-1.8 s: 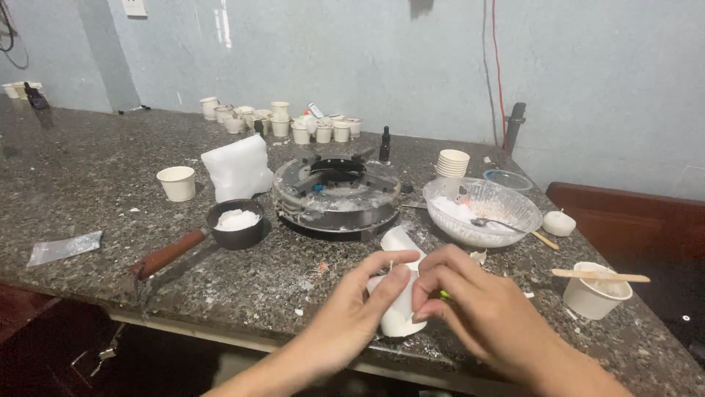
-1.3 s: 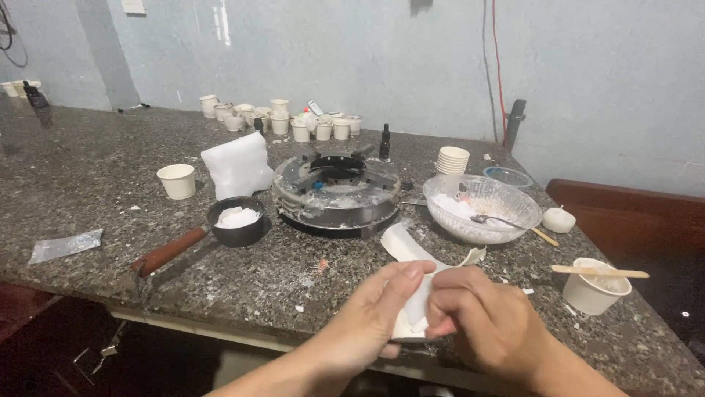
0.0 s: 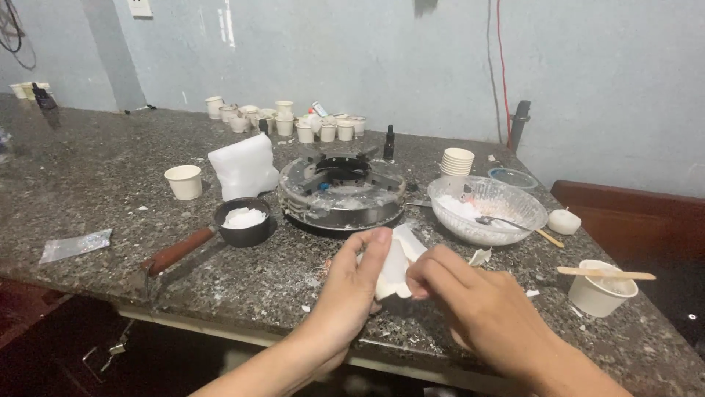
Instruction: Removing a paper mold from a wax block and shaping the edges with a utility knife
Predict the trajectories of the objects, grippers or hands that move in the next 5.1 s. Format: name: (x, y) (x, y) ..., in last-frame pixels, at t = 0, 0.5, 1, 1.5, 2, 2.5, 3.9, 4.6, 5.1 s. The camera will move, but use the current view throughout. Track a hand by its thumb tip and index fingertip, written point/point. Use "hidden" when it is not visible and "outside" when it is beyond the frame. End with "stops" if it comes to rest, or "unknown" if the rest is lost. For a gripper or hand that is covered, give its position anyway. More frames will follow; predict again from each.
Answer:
small white wax candle: (388, 265) (375, 243) (396, 261) (396, 258) (408, 270) (400, 259) (400, 264) (397, 266) (391, 282)
torn paper cup mold base: (397, 289) (405, 260) (429, 276) (428, 277) (430, 279) (433, 276) (425, 285) (402, 302) (396, 322)
left hand: (386, 234)/(397, 237) (389, 240)/(384, 217) (419, 275)/(407, 228) (399, 261)/(400, 228) (386, 255)/(420, 244) (403, 262)/(402, 225) (411, 276)/(410, 234) (388, 253)/(410, 235) (417, 267)/(425, 249)
right hand: (448, 293)/(426, 296) (424, 276)/(424, 271) (430, 272)/(432, 293) (425, 281)/(431, 295) (433, 286)/(437, 297) (422, 294)/(429, 292) (437, 280)/(427, 277) (419, 302)/(412, 279) (414, 312)/(415, 312)

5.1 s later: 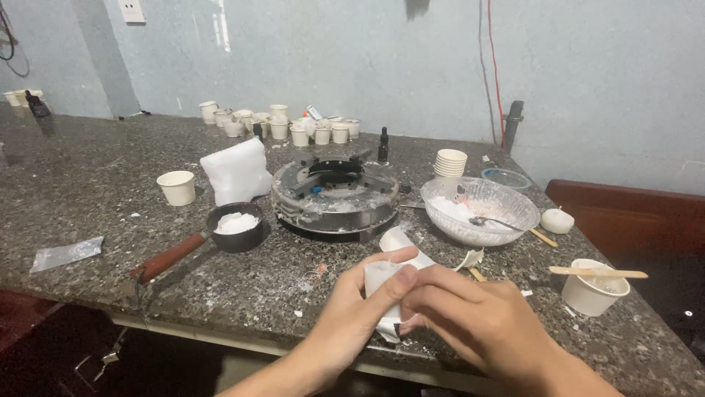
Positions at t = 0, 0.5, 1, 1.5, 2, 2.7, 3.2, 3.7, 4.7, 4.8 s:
small white wax candle: (386, 287) (409, 275) (389, 271) (391, 280) (393, 278) (392, 278) (384, 268) (374, 251) (381, 271) (380, 273)
torn paper cup mold base: (390, 328) (417, 315) (408, 300) (393, 322) (400, 329) (404, 316) (409, 294) (411, 287) (398, 310) (397, 312)
left hand: (410, 272)/(419, 253) (392, 251)/(404, 230) (372, 247)/(386, 214) (407, 278)/(405, 228) (412, 290)/(401, 228) (409, 286)/(391, 234) (378, 253)/(365, 217) (383, 265)/(352, 193) (356, 243)/(377, 235) (358, 241)/(391, 249)
right hand: (407, 317)/(409, 317) (436, 299)/(438, 296) (425, 293)/(418, 270) (409, 314)/(412, 303) (420, 314)/(415, 304) (421, 306)/(413, 295) (433, 291)/(419, 279) (426, 285)/(418, 277) (401, 314)/(408, 324) (399, 317)/(410, 326)

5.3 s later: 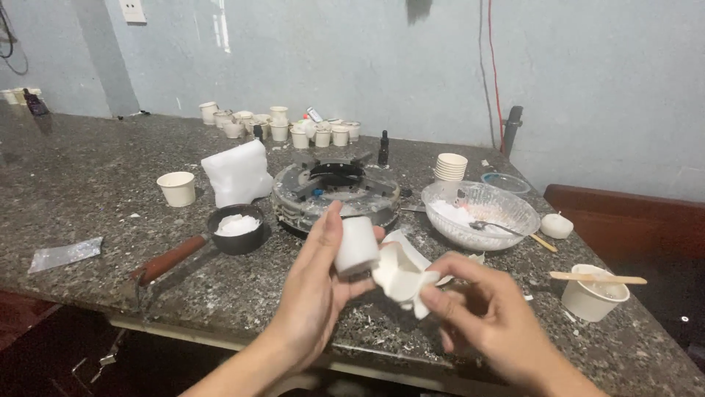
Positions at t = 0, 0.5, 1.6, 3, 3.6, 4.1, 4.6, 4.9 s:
small white wax candle: (356, 245) (353, 253) (352, 261) (375, 288) (374, 285) (369, 279) stops
torn paper cup mold base: (402, 280) (448, 249) (415, 257) hidden hidden hidden hidden hidden
curved white paper strip: (412, 250) (412, 250) (330, 253) hidden hidden hidden hidden hidden
left hand: (330, 222)/(343, 204) (379, 263)/(324, 195) (365, 295)/(321, 196) (386, 327)/(379, 233) (381, 312)/(378, 235) (385, 303)/(361, 230) (369, 296)/(350, 229) (364, 298)/(349, 232)
right hand: (426, 296)/(422, 300) (445, 259)/(451, 252) (406, 269)/(417, 269) unknown

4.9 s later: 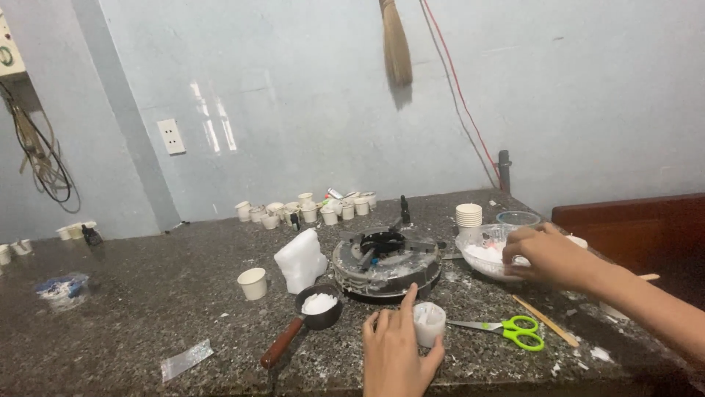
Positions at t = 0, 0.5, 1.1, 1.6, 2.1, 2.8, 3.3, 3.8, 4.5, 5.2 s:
small white wax candle: (428, 324) (428, 325) (429, 323) (472, 302) (498, 271) (546, 228) (447, 318) (423, 326) stops
round portable gas burner: (387, 265) (387, 265) (387, 265) (387, 265) (385, 260) (340, 243) (371, 245) stops
yellow-handled knife: (453, 256) (453, 256) (453, 256) (453, 256) (453, 256) (453, 256) (453, 256) (453, 256) (435, 238) (413, 216)
left hand: (440, 337)/(412, 285) (309, 326)/(283, 306) (274, 341)/(267, 319) (368, 314)/(358, 301) (372, 283)/(373, 283) (325, 273)/(313, 262) (374, 273)/(368, 268) (369, 278)/(358, 257) (422, 317)/(399, 280) (381, 287)/(372, 262)
right hand: (504, 277)/(508, 272) (500, 282)/(495, 263) (419, 342)/(412, 296) (463, 323)/(454, 265) (489, 285)/(483, 231) (535, 240)/(535, 189) (443, 343)/(423, 283) (434, 259)/(439, 249) (438, 256)/(442, 256) (429, 187)/(429, 189)

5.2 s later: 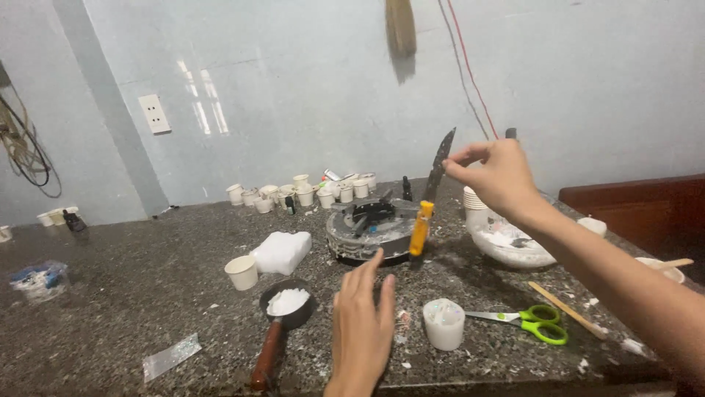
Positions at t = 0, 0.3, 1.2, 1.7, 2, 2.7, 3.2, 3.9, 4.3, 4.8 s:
small white wax candle: (444, 324) (444, 324) (451, 324) (466, 320) (486, 334) (474, 318) stops
yellow-handled knife: (430, 198) (431, 208) (507, 244) (546, 289) (591, 303) (562, 314) (560, 283) (552, 296) (552, 303) (554, 309)
left hand: (392, 279)/(380, 251) (408, 275)/(394, 242) (470, 333)/(428, 281) (482, 348)/(461, 304) (492, 358)/(490, 311) (475, 339)/(453, 283) (487, 338)/(459, 283) (486, 333)/(454, 285) (481, 332)/(452, 283) (492, 333)/(458, 281)
right hand: (446, 165)/(446, 167) (440, 175)/(437, 177) (519, 270)/(499, 269) (568, 310)/(535, 294) (566, 316)/(538, 287) (554, 331)/(536, 299) (568, 306)/(540, 293) (561, 317)/(535, 312) (564, 330)/(535, 304) (556, 333)/(528, 311)

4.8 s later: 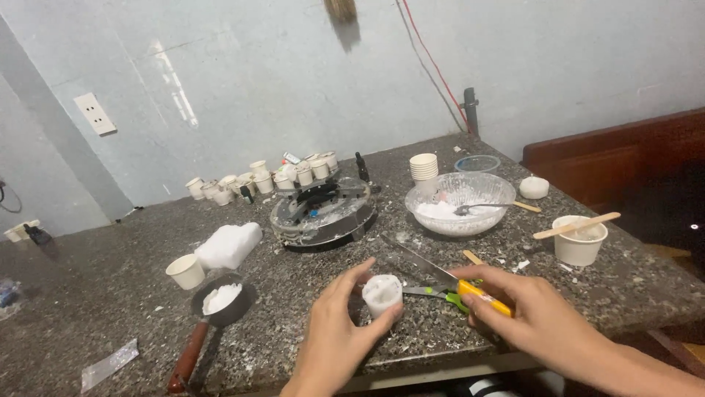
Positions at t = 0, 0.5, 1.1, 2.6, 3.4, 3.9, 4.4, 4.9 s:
yellow-handled knife: (452, 280) (438, 280) (415, 279) (423, 287) (423, 289) (422, 292) (421, 287) (436, 240)
left hand: (401, 309)/(375, 259) (346, 300)/(354, 253) (357, 305)/(356, 289) (370, 312)/(368, 302) (371, 312)/(369, 303) (370, 320)/(368, 311) (368, 313)/(369, 302) (356, 283)/(350, 257)
right hand: (467, 301)/(447, 281) (470, 300)/(450, 281) (434, 284)/(417, 271) (443, 295)/(432, 281) (443, 296)/(429, 281) (444, 300)/(427, 284) (441, 296)/(426, 280) (459, 248)/(450, 242)

